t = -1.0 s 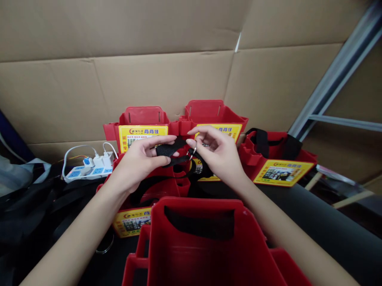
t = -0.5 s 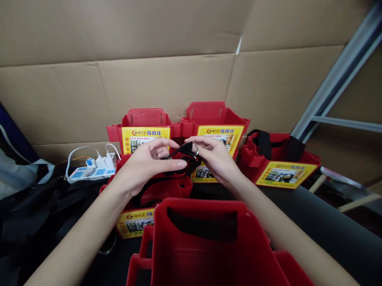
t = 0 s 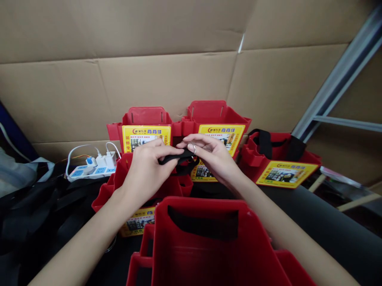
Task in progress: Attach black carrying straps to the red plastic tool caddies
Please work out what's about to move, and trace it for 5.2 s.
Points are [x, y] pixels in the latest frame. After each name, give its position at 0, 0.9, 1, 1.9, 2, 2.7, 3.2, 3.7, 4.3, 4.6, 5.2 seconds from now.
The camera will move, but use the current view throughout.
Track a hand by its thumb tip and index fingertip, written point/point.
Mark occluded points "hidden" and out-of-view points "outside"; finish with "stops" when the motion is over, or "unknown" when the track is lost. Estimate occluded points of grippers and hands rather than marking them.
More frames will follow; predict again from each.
black strap with metal rings: [182, 156] [181, 151] [186, 146] [185, 157] [182, 158] [185, 164] [187, 162] [188, 163] [187, 165] [191, 167] [180, 160]
left hand: [176, 154]/[183, 149] [193, 162]/[189, 137] [193, 161]/[194, 144] [185, 162]/[182, 152] [186, 164]/[183, 152] [187, 170]/[188, 161] [178, 167]/[189, 155] [182, 162]/[184, 164] [187, 166]/[191, 157] [181, 160]/[184, 159] [155, 160]/[151, 163]
right hand: [188, 146]/[183, 139] [198, 148]/[197, 140] [202, 147]/[200, 136] [197, 153]/[199, 150] [189, 160]/[189, 155] [197, 160]/[193, 159] [190, 158]/[195, 158] [189, 159]/[187, 153] [185, 161]/[191, 157] [196, 182]/[186, 162] [196, 166]/[191, 152]

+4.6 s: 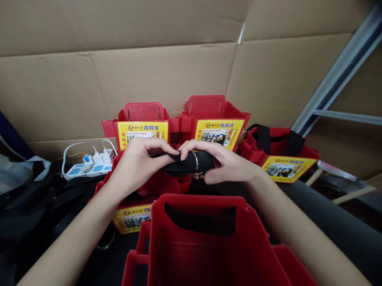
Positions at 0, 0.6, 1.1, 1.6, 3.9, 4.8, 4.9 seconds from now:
red plastic tool caddy: [204, 247] [204, 247] [204, 247] [204, 247] [204, 247] [202, 258] [200, 259]
black strap with metal rings: [188, 163] [177, 156] [182, 158] [175, 153] [173, 151] [172, 188] [169, 186]
left hand: [178, 156]/[181, 155] [151, 156]/[148, 159] [177, 161]/[167, 152] [160, 150]/[156, 143] [164, 148]/[177, 140] [155, 201]/[158, 196] [154, 194]/[151, 189]
right hand: [193, 178]/[183, 158] [194, 161]/[188, 147] [190, 165]/[192, 155] [193, 154]/[187, 148] unknown

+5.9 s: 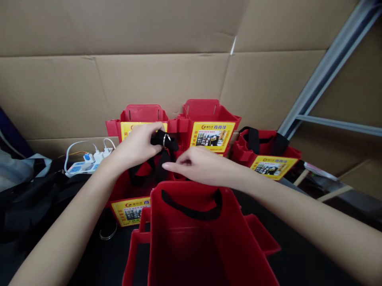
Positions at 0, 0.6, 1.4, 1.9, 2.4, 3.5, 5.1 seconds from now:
red plastic tool caddy: [200, 240] [200, 240] [200, 240] [200, 240] [196, 247] [200, 250] [290, 207]
black strap with metal rings: [164, 147] [159, 144] [180, 141] [202, 85] [193, 199] [202, 206] [289, 150]
left hand: [157, 144]/[164, 139] [173, 127]/[171, 128] [199, 123]/[200, 126] [198, 15]/[198, 49] [166, 231]/[186, 239] [174, 217]/[192, 220] [190, 266]/[206, 257]
right hand: [166, 165]/[185, 179] [165, 159]/[166, 165] [195, 145]/[191, 146] [214, 141]/[213, 145] [221, 227]/[210, 230] [203, 188]/[195, 166] [334, 220]/[305, 218]

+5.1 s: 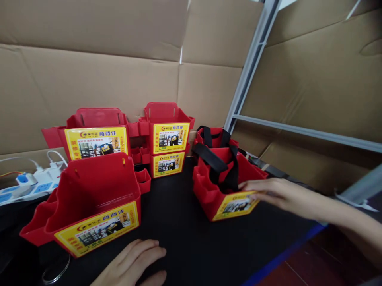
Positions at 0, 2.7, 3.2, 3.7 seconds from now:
red plastic tool caddy: [228, 187] [226, 161] stops
black webbing strap: hidden [61, 161] [134, 131] [124, 164]
left hand: [153, 269]/[167, 254] [60, 162]/[72, 153] [91, 148]/[101, 151] [112, 167]/[117, 172]
right hand: [252, 190]/[239, 193] [155, 167]/[147, 151] [172, 126]/[165, 124] [132, 162]/[123, 145]

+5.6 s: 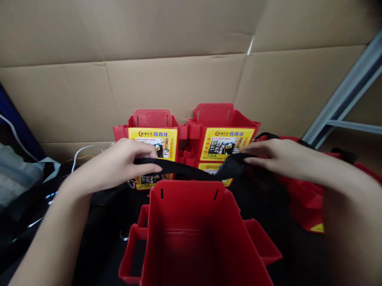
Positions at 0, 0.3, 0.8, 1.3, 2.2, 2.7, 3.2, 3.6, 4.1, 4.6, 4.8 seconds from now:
black webbing strap: [191, 171] [185, 169] [180, 170] [229, 149] [223, 177] [194, 178] [209, 179] [200, 182] [200, 182] [233, 179] [228, 186]
left hand: [161, 166]/[150, 168] [175, 161]/[171, 165] [164, 164]/[164, 166] [149, 168]/[148, 173] [160, 189]/[160, 194] [189, 187]/[191, 188] [175, 195]/[178, 189] [166, 180]/[167, 186] [188, 187]/[195, 183] [153, 183]/[153, 188] [172, 174]/[168, 182]

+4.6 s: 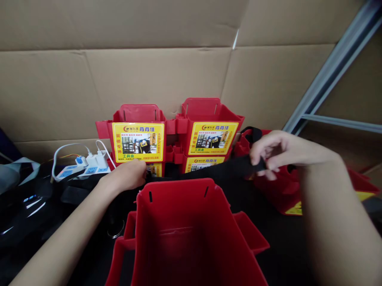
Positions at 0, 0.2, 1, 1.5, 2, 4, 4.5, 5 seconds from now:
red plastic tool caddy: [188, 234] [188, 234] [170, 237] [170, 238] [169, 240] [188, 209] [181, 212] [175, 215]
black webbing strap: [218, 171] [213, 177] [203, 171] [195, 191] [194, 191] [188, 167] [168, 164] [149, 160]
left hand: [141, 178]/[141, 184] [159, 168]/[156, 177] [164, 186]/[158, 193] [164, 187]/[158, 194] [163, 187]/[161, 194] [189, 191]/[183, 170] unknown
right hand: [257, 166]/[250, 166] [222, 180]/[211, 182] [194, 184]/[189, 182] [195, 184]/[191, 181] [194, 182]/[192, 179] [187, 181]/[180, 185] [191, 177]/[193, 177] [223, 185]/[219, 191]

